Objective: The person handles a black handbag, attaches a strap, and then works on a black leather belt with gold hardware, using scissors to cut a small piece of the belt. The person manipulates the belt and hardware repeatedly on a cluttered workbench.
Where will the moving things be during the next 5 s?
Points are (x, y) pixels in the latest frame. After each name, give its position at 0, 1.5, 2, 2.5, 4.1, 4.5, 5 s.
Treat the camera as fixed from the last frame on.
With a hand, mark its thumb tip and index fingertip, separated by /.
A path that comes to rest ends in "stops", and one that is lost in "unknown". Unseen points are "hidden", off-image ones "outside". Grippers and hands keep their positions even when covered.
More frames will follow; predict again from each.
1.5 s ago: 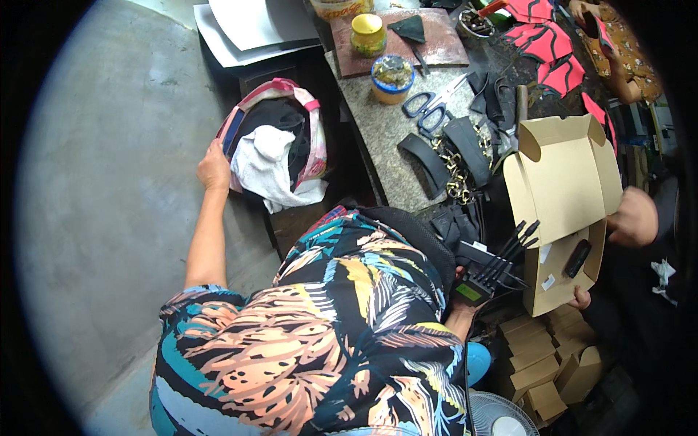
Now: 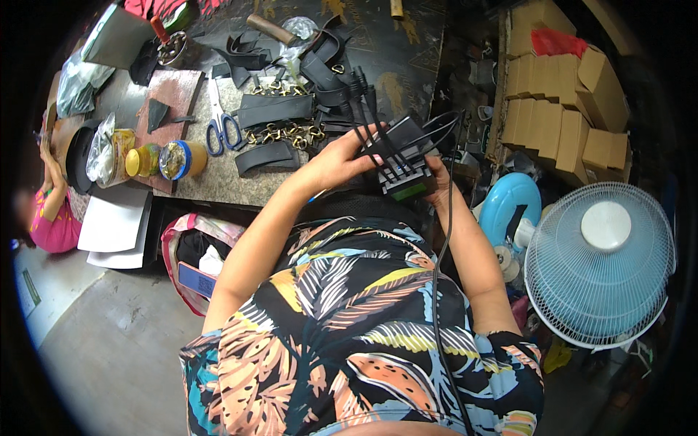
black electronic box with green label and cables: (404, 179) (443, 166) (449, 175) (434, 197) (405, 216) (364, 207) (350, 201)
black battery pack with cord: (402, 137) (397, 78) (400, 84) stops
left hand: (379, 165)/(380, 124) (388, 96)/(382, 61) (348, 180)/(351, 150) (350, 173)/(355, 160) (336, 246)/(338, 224) (359, 238)/(347, 215) (316, 192)/(331, 169)
right hand: (428, 161)/(392, 145) (457, 182)/(456, 131) (478, 189)/(446, 135) (467, 201)/(423, 162) (438, 206)/(389, 174) (389, 222)/(344, 174) (377, 212)/(351, 182)

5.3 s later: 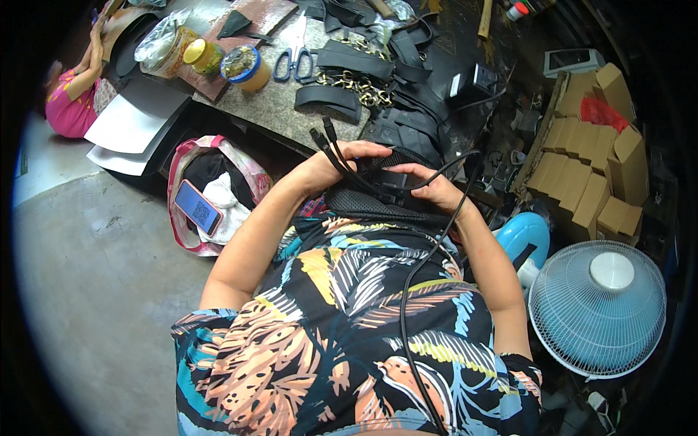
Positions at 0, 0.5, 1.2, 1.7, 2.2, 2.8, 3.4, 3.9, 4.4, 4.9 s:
black electronic box with green label and cables: (390, 183) (392, 181) (409, 191) (423, 191) (420, 194) (424, 191) (416, 181) (417, 180) (414, 175) (429, 186)
left hand: (352, 178)/(388, 154) (386, 166)/(408, 139) (367, 162)/(384, 160) (378, 157)/(388, 158) (380, 150)/(386, 155) (375, 152)/(378, 148) (366, 166)/(382, 143) (361, 159)/(363, 151) (375, 202)/(365, 187) (393, 232)/(391, 212)
right hand: (408, 193)/(387, 172) (408, 185)/(399, 167) (437, 216)/(438, 192) (446, 229)/(446, 223) (432, 209)/(439, 204) (450, 212)/(458, 202) (446, 193)/(454, 180) (430, 206)/(438, 165) (421, 195)/(428, 164) (432, 214)/(433, 175)

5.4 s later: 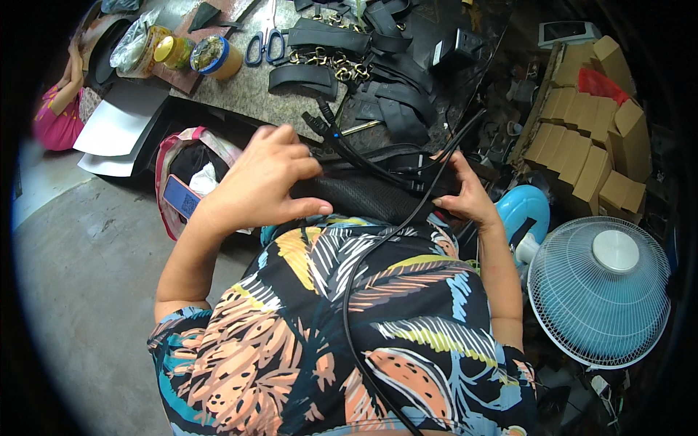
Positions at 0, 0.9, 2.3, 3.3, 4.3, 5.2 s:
black electronic box with green label and cables: (412, 172) (348, 159) (358, 140) (373, 141) (376, 137) (378, 131)
black battery pack with cord: (456, 52) (456, 52) (459, 50) (435, 136) (436, 139) (426, 139)
left hand: (315, 211)/(311, 171) (335, 136)/(338, 122) (346, 123)/(339, 105) (369, 120)/(362, 110) (365, 106)/(360, 98) (346, 70)/(365, 95)
right hand: (435, 203)/(433, 158) (360, 189)/(350, 138) (444, 65)/(463, 32) (427, 162)/(439, 116) (444, 150)/(444, 110) (427, 165)/(428, 119)

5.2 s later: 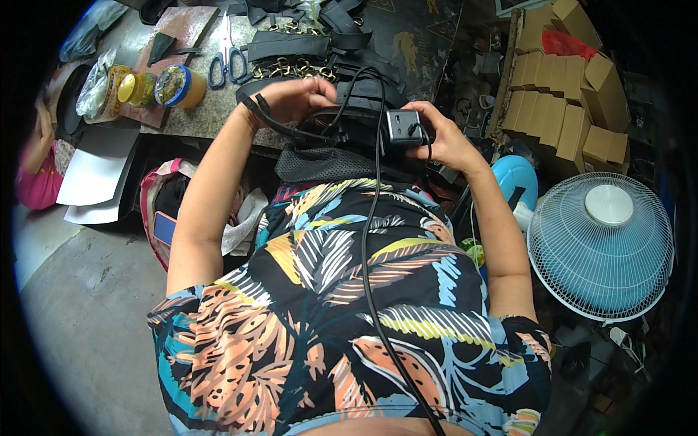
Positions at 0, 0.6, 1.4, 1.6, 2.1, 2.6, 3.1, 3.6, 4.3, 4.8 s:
black electronic box with green label and cables: (353, 131) (341, 128) (354, 138) (353, 141) (350, 135) (347, 134) (344, 134) (339, 140) stops
black battery pack with cord: (402, 131) (395, 117) (421, 125) (427, 131) (428, 159) (421, 149) (407, 140) (400, 138) (400, 148) (399, 153)
left hand: (311, 76)/(334, 97) (368, 93)/(343, 92) (376, 117)/(371, 103) (377, 115)/(371, 104) (366, 108)/(361, 98) (335, 156)/(335, 148) (374, 195)/(373, 165) (374, 214)/(383, 181) (366, 128)/(362, 119) (363, 120)/(362, 108)
right hand: (407, 156)/(401, 109) (399, 143)/(401, 102) (419, 148)/(436, 110) (422, 151)/(446, 118) (429, 186)/(440, 140) (416, 169)/(432, 130) (406, 149)/(426, 123) (400, 149)/(417, 118) (412, 170)/(401, 128) (408, 178)/(402, 136)

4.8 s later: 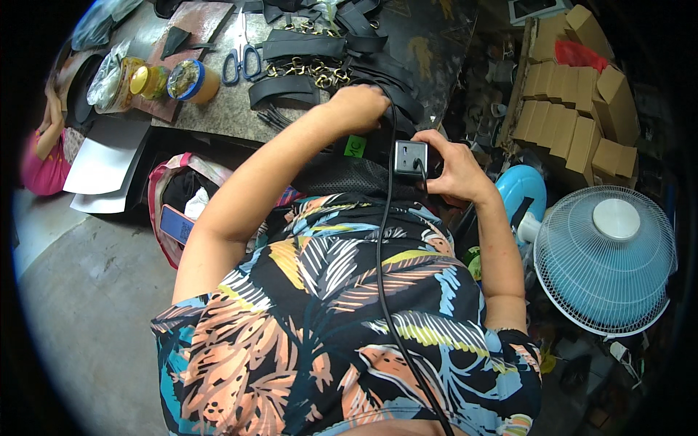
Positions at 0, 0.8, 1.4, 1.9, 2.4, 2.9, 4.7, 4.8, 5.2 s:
left hand: (377, 124)/(375, 111) (389, 113)/(401, 105) (388, 154)/(407, 121) (401, 173)/(413, 129) (384, 168)/(408, 126) (385, 166)/(421, 129) (393, 187)/(420, 149) stops
right hand: (420, 185)/(416, 142) (425, 191)/(420, 142) (417, 174)/(416, 128) (421, 172)/(426, 182) (436, 174)/(438, 162) (435, 183)/(432, 168) (436, 157)/(443, 159) (437, 156)/(443, 158) (427, 155)/(427, 158)

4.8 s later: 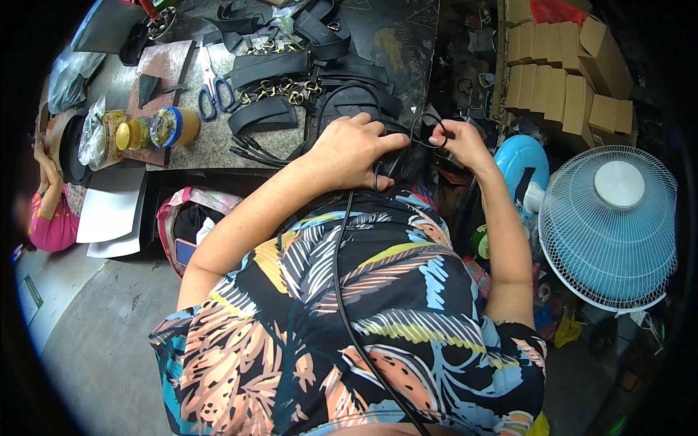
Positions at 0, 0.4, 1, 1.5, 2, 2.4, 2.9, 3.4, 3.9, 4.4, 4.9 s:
black battery pack with cord: (390, 161) (391, 158) (393, 157) (395, 155) (395, 153) (391, 152) (390, 153) (390, 151) (384, 148) (375, 151) (378, 141)
left hand: (381, 183)/(401, 140) (382, 177)/(400, 136) (381, 180)/(407, 140) (427, 133)/(415, 117) (421, 128)/(424, 121) (418, 129)/(421, 123) (415, 127)/(419, 122) (415, 129)/(420, 117) (411, 125)/(414, 119) (395, 132)/(398, 130) (375, 110)/(394, 101)
right hand: (425, 141)/(432, 141) (415, 141)/(417, 144) (426, 125)/(426, 120) (430, 125)/(430, 118) (423, 140)/(422, 126) (424, 137)/(424, 128) (423, 134)/(422, 121) (422, 134)/(425, 127) (419, 131)/(420, 123) (416, 131)/(418, 122) (411, 131)/(406, 115)

